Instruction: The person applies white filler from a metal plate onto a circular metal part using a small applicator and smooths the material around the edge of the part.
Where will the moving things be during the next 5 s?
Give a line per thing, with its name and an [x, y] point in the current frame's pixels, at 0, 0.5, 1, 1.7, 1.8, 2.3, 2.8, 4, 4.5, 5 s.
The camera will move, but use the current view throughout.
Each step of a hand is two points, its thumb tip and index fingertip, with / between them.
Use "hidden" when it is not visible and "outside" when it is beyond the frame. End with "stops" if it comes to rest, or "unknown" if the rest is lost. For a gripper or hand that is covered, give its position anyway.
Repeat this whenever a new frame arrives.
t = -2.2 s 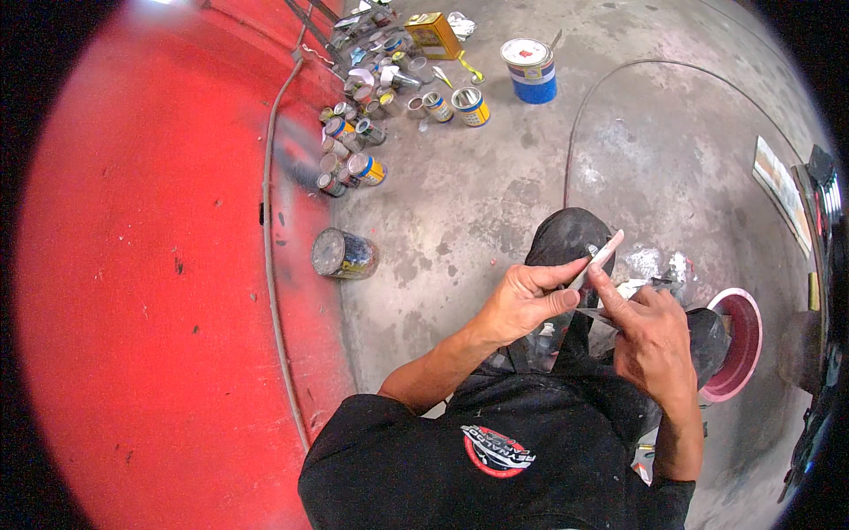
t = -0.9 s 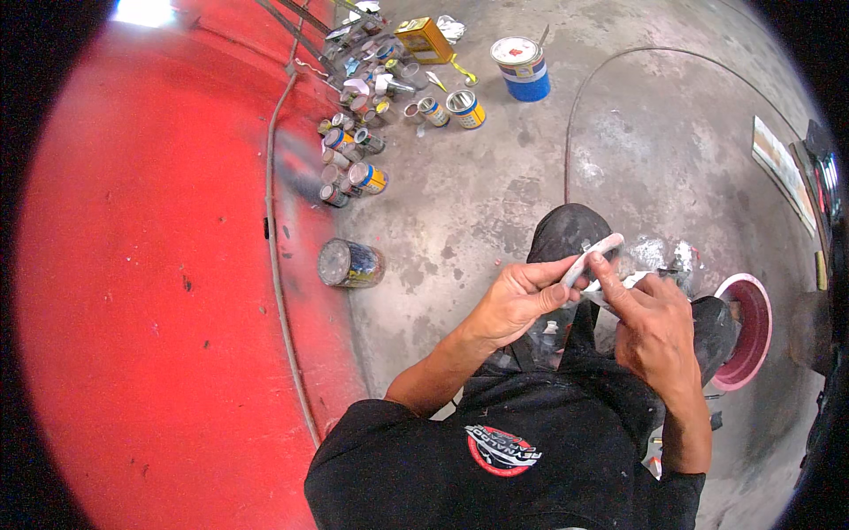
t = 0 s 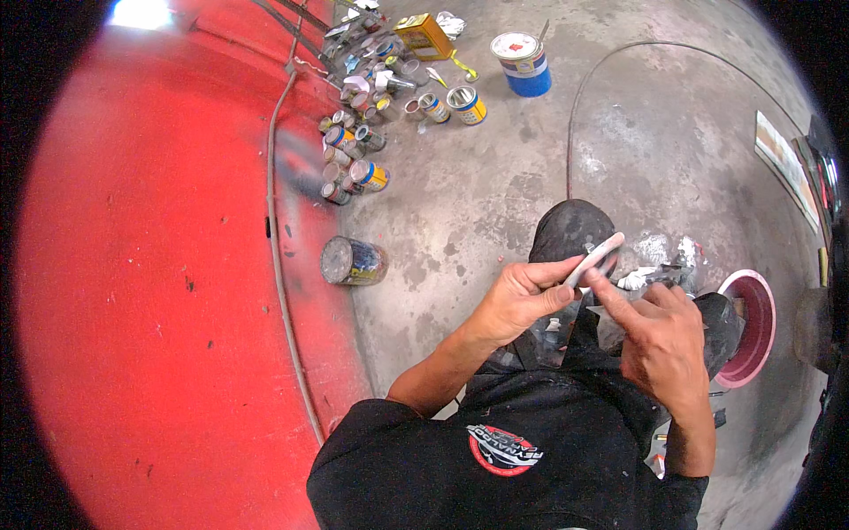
white circular metal ring: [593, 261] [591, 264] [589, 267] [581, 244] [580, 242] [574, 241] [553, 265] [545, 260] stops
flat metal putty scraper: [604, 311] [704, 317] [722, 324] [689, 312] [690, 315] [685, 316] [681, 299] [623, 245] [626, 245] [686, 278]
left hand: [572, 291]/[584, 256] [576, 298]/[583, 263] [572, 307]/[583, 272] [533, 249]/[549, 226] [529, 247]/[546, 225] [522, 240]/[541, 226] [517, 239]/[536, 241] [501, 226]/[522, 235] stops
right hand: [638, 330]/[600, 269] [634, 322]/[596, 272] [649, 316]/[614, 258] [699, 330]/[688, 256] [698, 333]/[690, 260] [693, 335]/[683, 266] [694, 325]/[698, 259] [646, 240]/[671, 209] [650, 240]/[675, 211] [710, 273]/[730, 252]

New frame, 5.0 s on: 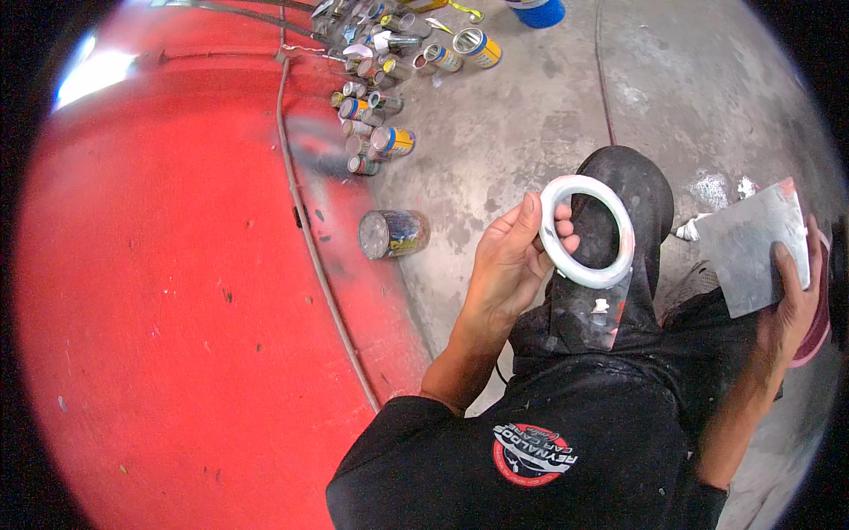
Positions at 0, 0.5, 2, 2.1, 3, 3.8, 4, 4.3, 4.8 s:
white circular metal ring: [586, 231] [582, 228] [585, 192] [585, 194] [586, 195] [591, 199] [592, 199] [594, 198] [600, 199]
flat metal putty scraper: [753, 246] [763, 274] [704, 278] [703, 279] [710, 272] [709, 271] [705, 264] [733, 265] [724, 247]
left hand: [517, 193]/[555, 200] [521, 221]/[540, 203] [542, 217]/[545, 191] [545, 220]/[546, 191] [539, 212]/[553, 202] [546, 216]/[559, 204] [547, 217]/[559, 202] [550, 217]/[557, 198] [555, 215]/[560, 197]
right hand: [781, 245]/[800, 216] [790, 280]/[806, 242] [683, 298]/[671, 231] [682, 296]/[669, 226] [712, 290]/[716, 210] [688, 259]/[671, 202] [684, 253]/[655, 196] [714, 254]/[704, 186] [753, 254]/[749, 217]

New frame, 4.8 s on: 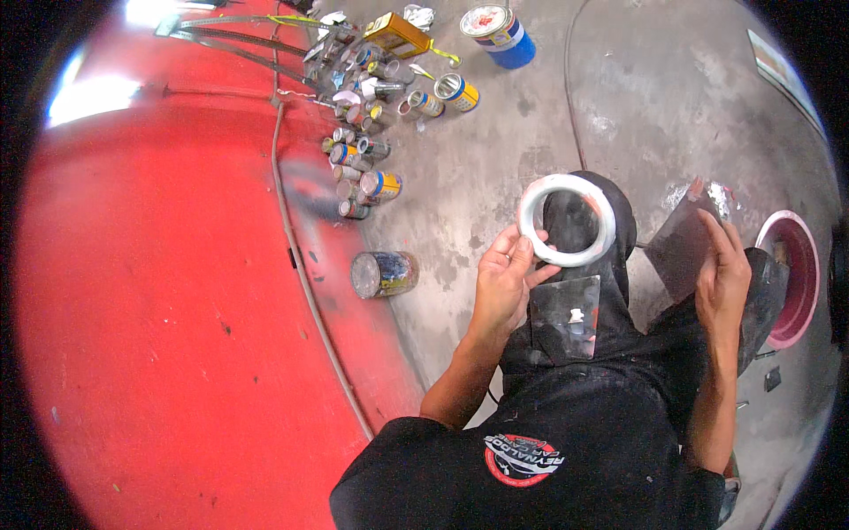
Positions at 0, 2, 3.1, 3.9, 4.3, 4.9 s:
white circular metal ring: [566, 220] [566, 233] [567, 241] [596, 281] [558, 226] [553, 230]
flat metal putty scraper: [686, 244] [666, 263] [663, 244] [718, 187] [704, 230] [691, 255]
left hand: [526, 238]/[530, 223] [527, 229]/[533, 213] [527, 231]/[533, 211] [554, 261]/[565, 241] [518, 221]/[529, 205] [515, 225]/[523, 207]
right hand: [715, 244]/[706, 211] [678, 276]/[675, 235] [659, 254]/[664, 216] [714, 202]/[726, 163] [705, 248]/[711, 209] [688, 264]/[694, 224]

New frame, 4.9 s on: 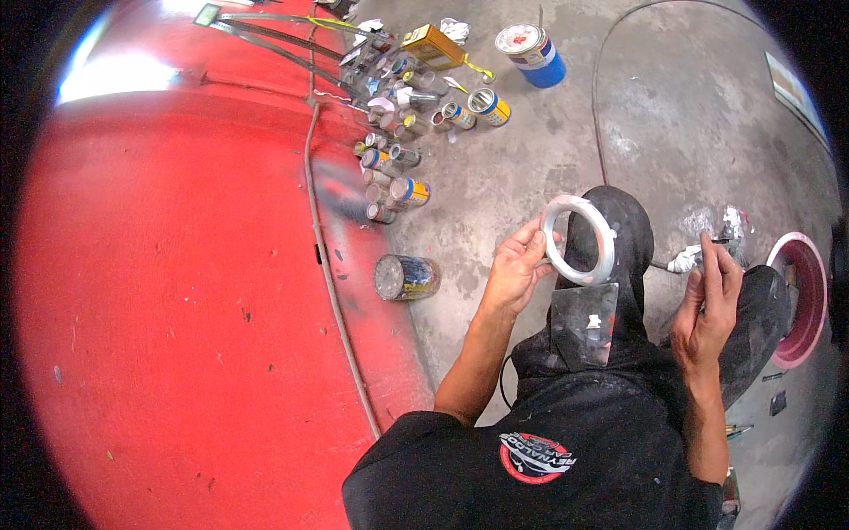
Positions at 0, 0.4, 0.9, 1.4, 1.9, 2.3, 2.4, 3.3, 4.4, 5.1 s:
white circular metal ring: [577, 240] [575, 224] [551, 196] [549, 201] [547, 201] [547, 203] [553, 203] [601, 245] [596, 261] [600, 271]
flat metal putty scraper: [703, 265] [699, 270] [704, 254] [708, 255] [705, 252] [704, 253] [706, 255] [653, 257] [676, 327] [677, 322]
left hand: [543, 233]/[551, 217] [541, 233]/[548, 221] [535, 228]/[529, 215] [531, 227]/[526, 213] [530, 226]/[527, 210] [532, 226]/[528, 210] [531, 228]/[530, 211] [560, 249]/[572, 237] [557, 247]/[570, 236] [563, 255]/[575, 243]
right hand: [701, 274]/[707, 235] [697, 273]/[700, 237] [702, 272]/[708, 240] [705, 273]/[710, 241] [705, 274]/[710, 241] [705, 275]/[709, 242] [704, 276]/[708, 243] [661, 284]/[656, 254] [695, 316]/[652, 276] [692, 323]/[639, 293]

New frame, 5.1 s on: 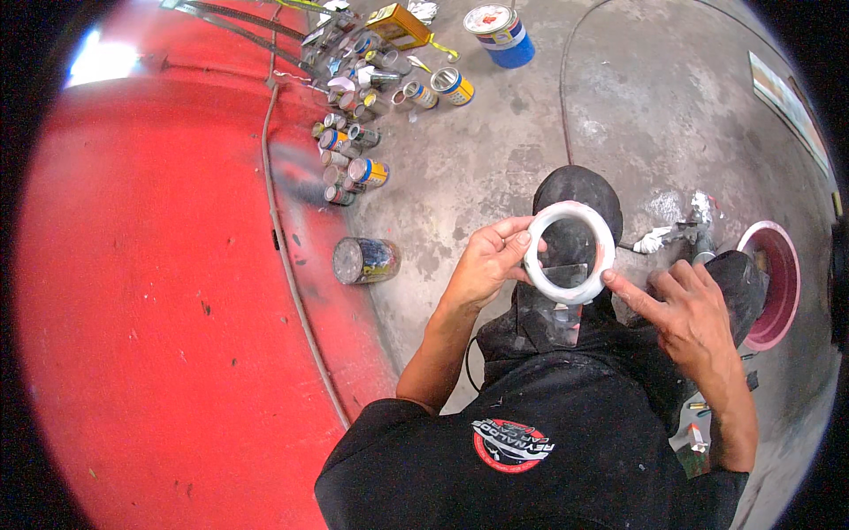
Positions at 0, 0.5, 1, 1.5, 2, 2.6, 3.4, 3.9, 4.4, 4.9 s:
white circular metal ring: [568, 252] [567, 261] [568, 265] [568, 266] [569, 252] [564, 225] [569, 216] [562, 214] [554, 203] [557, 210]
flat metal putty scraper: [650, 305] [657, 280] [649, 269] [650, 279] [648, 308] [659, 322] [683, 288] [664, 331] [670, 335] [664, 271]
left hand: [529, 235]/[541, 224] [530, 239]/[542, 227] [533, 243]/[545, 230] [533, 243]/[547, 233] [529, 237]/[542, 224] [522, 225]/[530, 210] stops
right hand: [665, 306]/[611, 275] [661, 300]/[611, 273] [670, 298]/[624, 258] [661, 304]/[615, 266] [659, 311]/[614, 267] [671, 308]/[638, 260] [698, 289]/[721, 233] [683, 307]/[711, 250] [663, 368]/[663, 347] [661, 296]/[664, 274]

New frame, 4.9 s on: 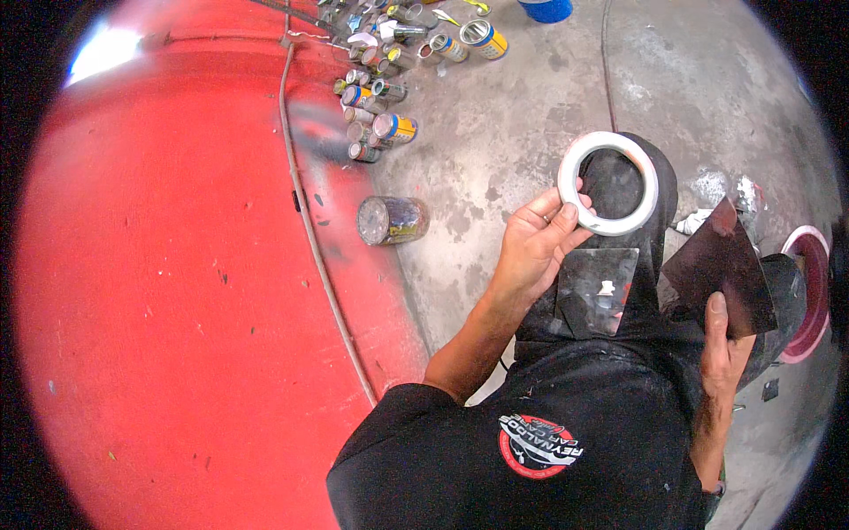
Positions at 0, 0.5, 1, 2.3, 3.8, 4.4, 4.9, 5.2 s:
white circular metal ring: [608, 183] [573, 169] [587, 181] [579, 165] [597, 183] [593, 180] [616, 191] [619, 195]
flat metal putty scraper: [718, 269] [714, 270] [664, 270] [684, 311] [685, 280] [697, 282] [665, 311] [662, 310]
left hand: [570, 206]/[578, 185] [586, 223]/[578, 195] [594, 236]/[587, 210] [588, 228]/[580, 198] [603, 247]/[595, 215] [604, 248]/[596, 218] [611, 265]/[603, 224] [611, 271]/[606, 229]
right hand: [712, 297]/[717, 271] [697, 311]/[703, 259] [664, 298]/[651, 254] [680, 335]/[667, 297] [662, 302]/[661, 259] [674, 304]/[672, 262] [689, 326]/[665, 242] [685, 324]/[656, 246]

